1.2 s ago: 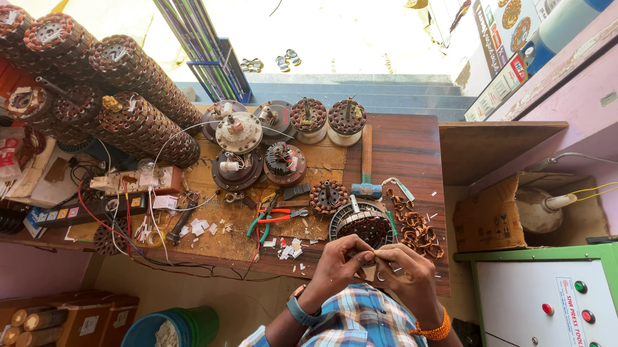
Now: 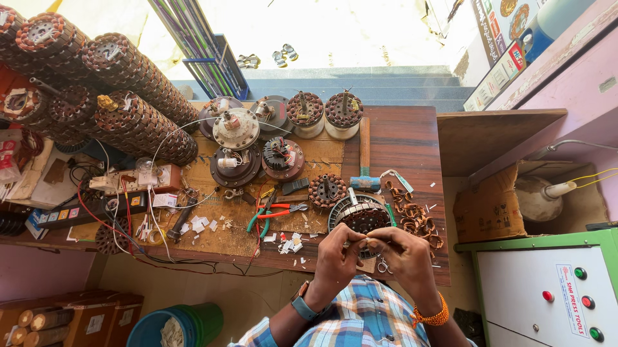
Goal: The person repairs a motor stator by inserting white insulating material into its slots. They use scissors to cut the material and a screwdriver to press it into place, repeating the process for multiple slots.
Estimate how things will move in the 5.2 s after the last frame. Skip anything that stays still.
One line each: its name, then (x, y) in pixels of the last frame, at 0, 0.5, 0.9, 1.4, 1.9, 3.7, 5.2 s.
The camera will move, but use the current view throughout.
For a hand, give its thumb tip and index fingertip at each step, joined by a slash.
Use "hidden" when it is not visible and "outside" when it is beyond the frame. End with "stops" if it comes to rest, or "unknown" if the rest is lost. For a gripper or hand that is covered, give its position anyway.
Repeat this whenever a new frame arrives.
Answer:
small white insulating strip: (368, 238) (365, 235) (367, 237) (365, 246) (357, 263) (377, 263) (401, 256)
left hand: (365, 240)/(361, 240) (362, 238)/(360, 236) (364, 241)/(362, 238) (360, 256)/(360, 245) (356, 269)/(351, 261) outside outside
right hand: (372, 242)/(371, 234) (372, 238)/(367, 231) (370, 240)/(369, 234) (367, 250)/(366, 248) (364, 261)/(363, 265) (383, 265)/(382, 265) (407, 257)/(405, 257)

